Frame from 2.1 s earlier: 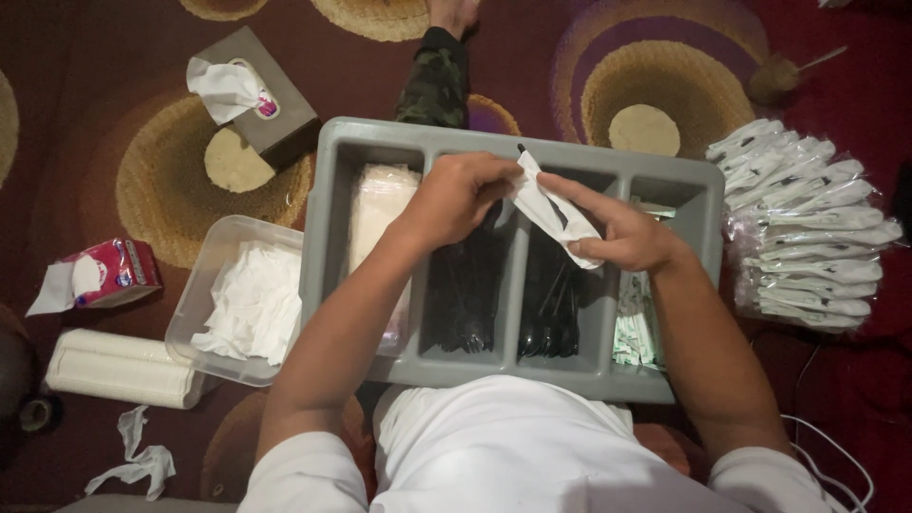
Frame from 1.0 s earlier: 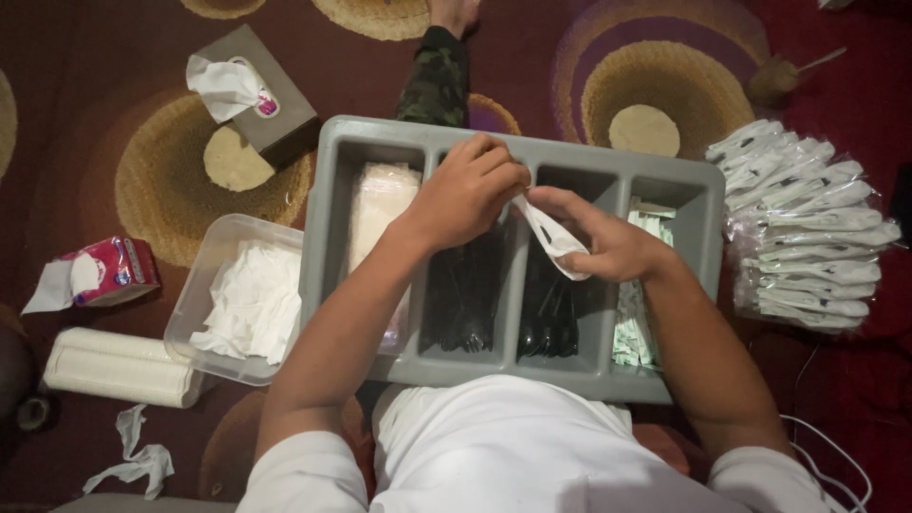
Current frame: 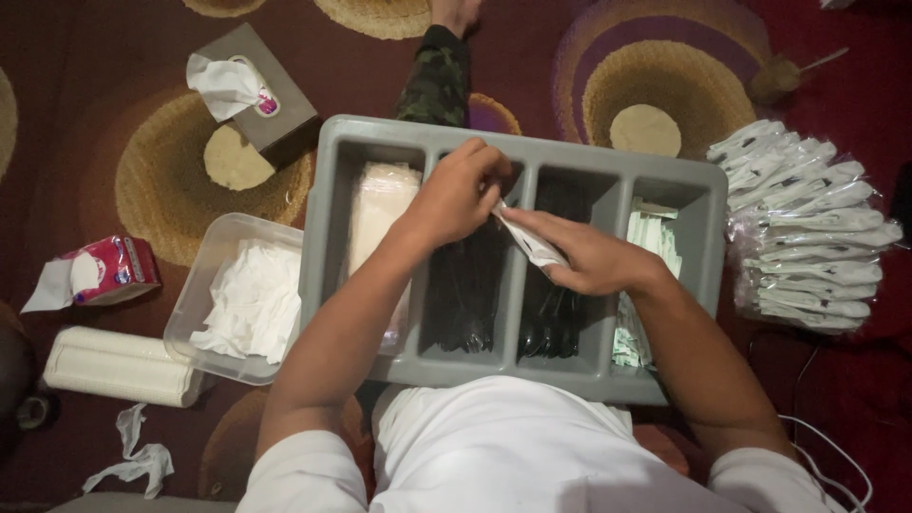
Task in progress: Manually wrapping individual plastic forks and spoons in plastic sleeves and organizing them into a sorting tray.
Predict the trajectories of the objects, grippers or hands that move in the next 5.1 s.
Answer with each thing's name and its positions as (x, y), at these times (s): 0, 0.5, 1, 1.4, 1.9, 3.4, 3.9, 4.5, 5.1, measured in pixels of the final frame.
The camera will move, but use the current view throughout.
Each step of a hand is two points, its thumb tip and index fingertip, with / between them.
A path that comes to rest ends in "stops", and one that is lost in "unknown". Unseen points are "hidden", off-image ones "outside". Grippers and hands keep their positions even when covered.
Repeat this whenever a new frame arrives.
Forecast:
black cutlery wrapped in white napkin: (527, 237) (534, 235) (533, 239) (527, 239) (527, 242) (536, 224) (535, 224) (541, 171) (516, 93)
left hand: (494, 190)/(503, 179) (500, 209)/(502, 213) (497, 216)/(497, 218) (491, 219)/(495, 218) (490, 229)/(484, 223) (484, 228)/(481, 232) (485, 233)/(476, 244) (483, 194)/(479, 208) (468, 152)/(471, 174)
right hand: (552, 268)/(510, 212) (562, 262)/(518, 207) (566, 261)/(512, 216) (562, 261)/(507, 217) (564, 262)/(507, 225) (575, 228)/(553, 179) (575, 223)/(558, 183) (613, 178)/(630, 137) (600, 184)/(601, 173)

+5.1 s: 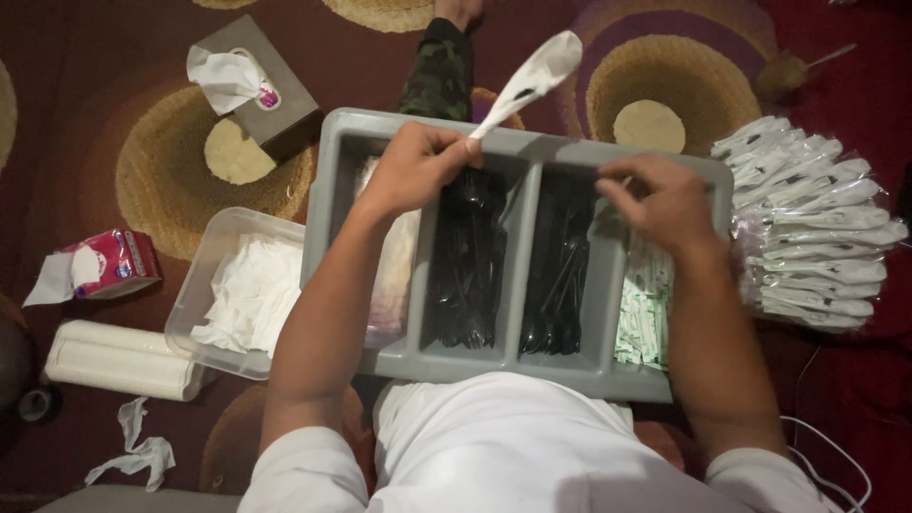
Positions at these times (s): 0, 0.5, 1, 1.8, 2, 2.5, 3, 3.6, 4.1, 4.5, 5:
black cutlery wrapped in white napkin: (523, 87) (532, 75) (571, 91) (577, 105) (577, 108) (576, 105) (597, 116) (621, 140) stops
green and white toothpick packet: hidden hidden hidden (641, 206) (648, 212) (655, 185) (588, 184) hidden hidden hidden hidden
left hand: (474, 146)/(477, 168) (483, 139)/(487, 163) (531, 164)/(540, 184) (537, 174)/(545, 193) (537, 175)/(545, 193) (537, 176)/(545, 195) (551, 184)/(561, 200) (557, 192)/(576, 197) (559, 193)/(579, 203) (574, 214)/(581, 205) (564, 198)/(578, 197)
right hand: (606, 180)/(608, 170) (592, 193)/(591, 187) (686, 192)/(681, 180) (652, 223)/(658, 229) (663, 224)/(664, 223) (654, 211)/(664, 203) (576, 197)/(587, 177) (574, 184)/(589, 181) (574, 182)/(583, 177) (582, 172)/(585, 173) (583, 176)/(586, 174)

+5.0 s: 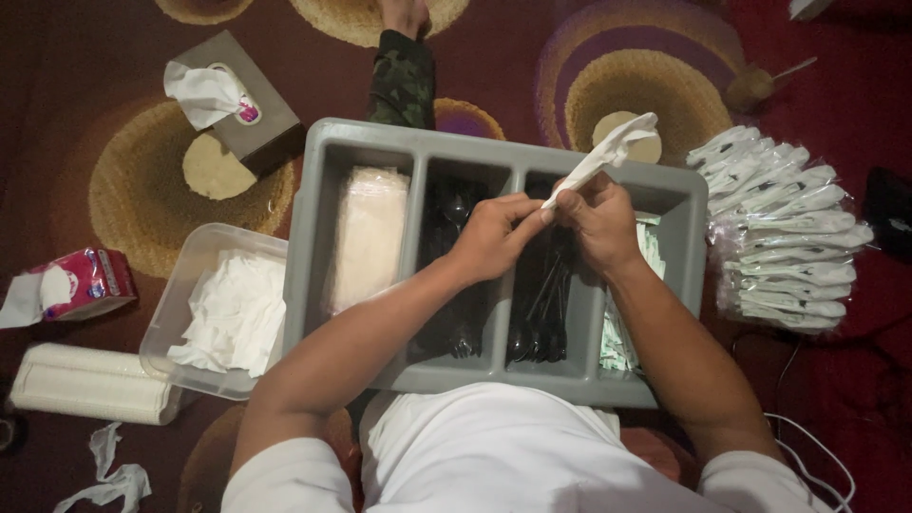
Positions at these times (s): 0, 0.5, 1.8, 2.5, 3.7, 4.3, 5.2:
black cutlery wrapped in white napkin: (596, 162) (591, 153) (587, 148) (581, 146) (513, 205) stops
left hand: (544, 211)/(558, 211) (539, 205)/(552, 224) (539, 206)/(543, 216) (536, 207)/(535, 221) (520, 169)/(512, 157) (507, 157)/(512, 158) (514, 181)/(512, 173)
right hand: (562, 190)/(564, 188) (558, 190)/(548, 183) (550, 189)/(546, 197) (547, 191)/(546, 200) (518, 251)/(514, 248) stops

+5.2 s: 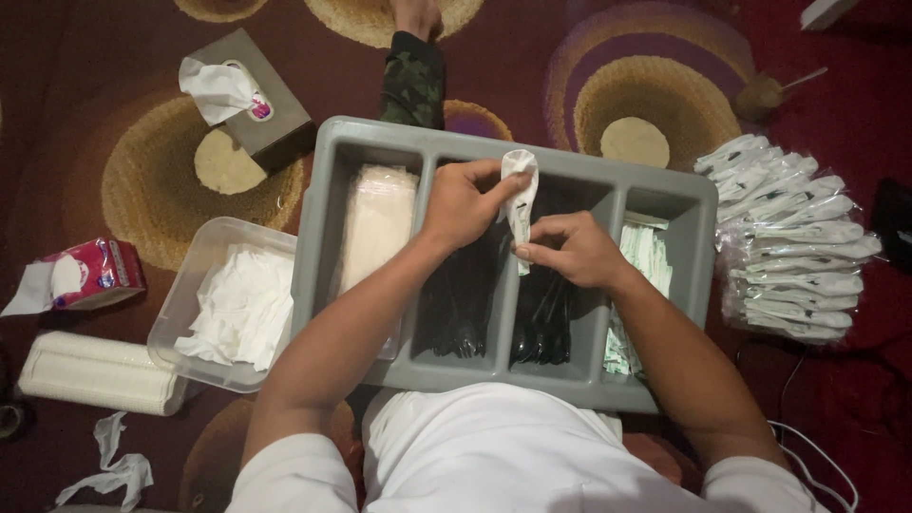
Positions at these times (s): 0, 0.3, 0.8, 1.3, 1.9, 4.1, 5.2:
black cutlery wrapped in white napkin: (520, 205) (520, 205) (520, 205) (519, 205) (514, 204) (530, 188) (575, 178)
green and white toothpick packet: (522, 235) (521, 235) (521, 236) (521, 236) (519, 236) (529, 224) (573, 203)
left hand: (522, 181)/(520, 173) (521, 183)/(520, 176) (527, 180)/(522, 168) (519, 176)/(519, 163) (509, 175)/(512, 165) outside (109, 337)/(90, 344)
right hand: (523, 251)/(524, 251) (522, 250)/(523, 251) (522, 250)/(521, 248) (521, 249)/(520, 249) (521, 249)/(520, 249) (535, 240)/(529, 235) (577, 197)/(580, 191)

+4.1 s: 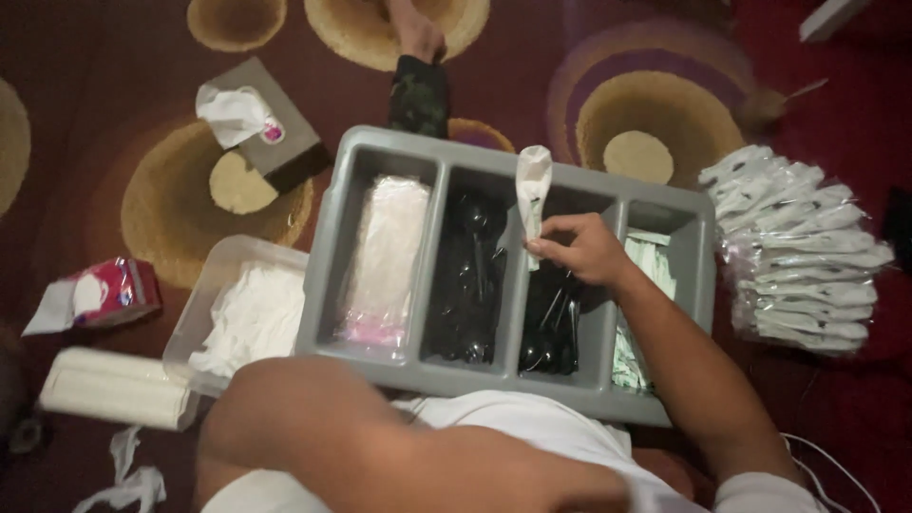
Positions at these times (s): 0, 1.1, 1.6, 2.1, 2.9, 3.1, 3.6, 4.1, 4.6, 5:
black cutlery wrapped in white napkin: (533, 201) (579, 194) (575, 190) (570, 175) (538, 194) (531, 206) (543, 195) (547, 199) (545, 200) (563, 199)
green and white toothpick packet: (533, 235) (578, 217) (573, 224) (566, 221) (540, 236) (533, 240) (538, 236) (540, 235) (539, 236) hidden
clear plastic sleeve: hidden hidden hidden hidden hidden hidden hidden hidden (401, 248) (480, 141)
left hand: outside (143, 345)/(125, 352) (186, 238)/(184, 239) (275, 309)/(264, 309) (355, 225)/(347, 214) (434, 226)/(425, 209) (378, 229)/(378, 217) (381, 234)/(384, 241) (388, 219)/(374, 201) (476, 155)/(481, 136)
right hand: (538, 250)/(533, 246) (582, 211)/(585, 206) (574, 220)/(579, 216) (568, 223)/(570, 217) (538, 244)/(544, 246) (532, 250)/(535, 249) (539, 242)/(542, 244) (540, 244)/(543, 243) (538, 244)/(542, 246) (548, 247)/(540, 238)

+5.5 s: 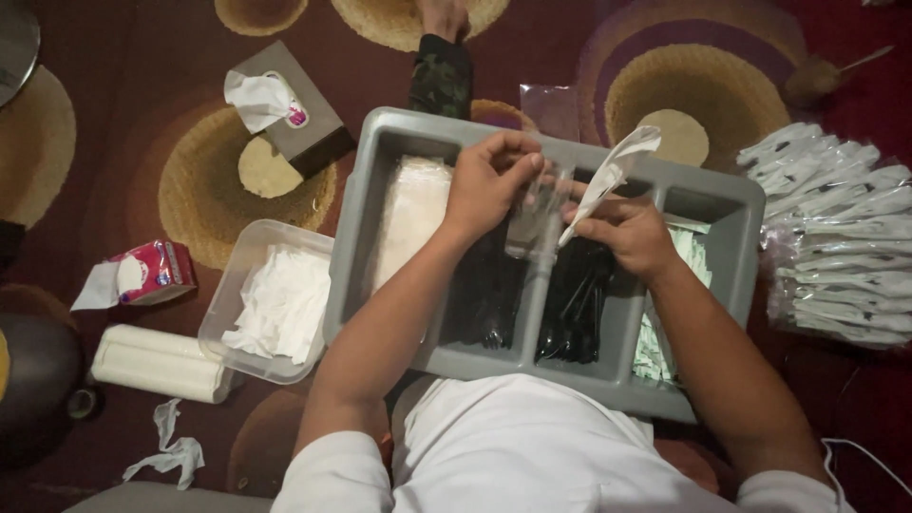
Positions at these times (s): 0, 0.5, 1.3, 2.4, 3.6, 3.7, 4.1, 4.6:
black cutlery wrapped in white napkin: (607, 178) (601, 171) (606, 173) (545, 211) (535, 226) (534, 224) (534, 220) (545, 212)
clear plastic sleeve: (542, 168) (547, 164) (515, 164) (494, 113) (498, 161) (499, 157) (514, 160) (540, 172)
left hand: (539, 160)/(537, 148) (547, 165)/(544, 152) (534, 184)/(528, 179) (530, 172)/(524, 159) (523, 220)/(517, 212) (521, 224)/(517, 209) (531, 178)/(527, 154) (544, 212)/(541, 193)
right hand: (577, 230)/(574, 217) (576, 221)/(571, 213) (570, 217)/(568, 209) (548, 258)/(543, 252) (547, 267)/(544, 262) (547, 267)/(543, 263) (548, 263)/(543, 259) (554, 256)/(550, 251)

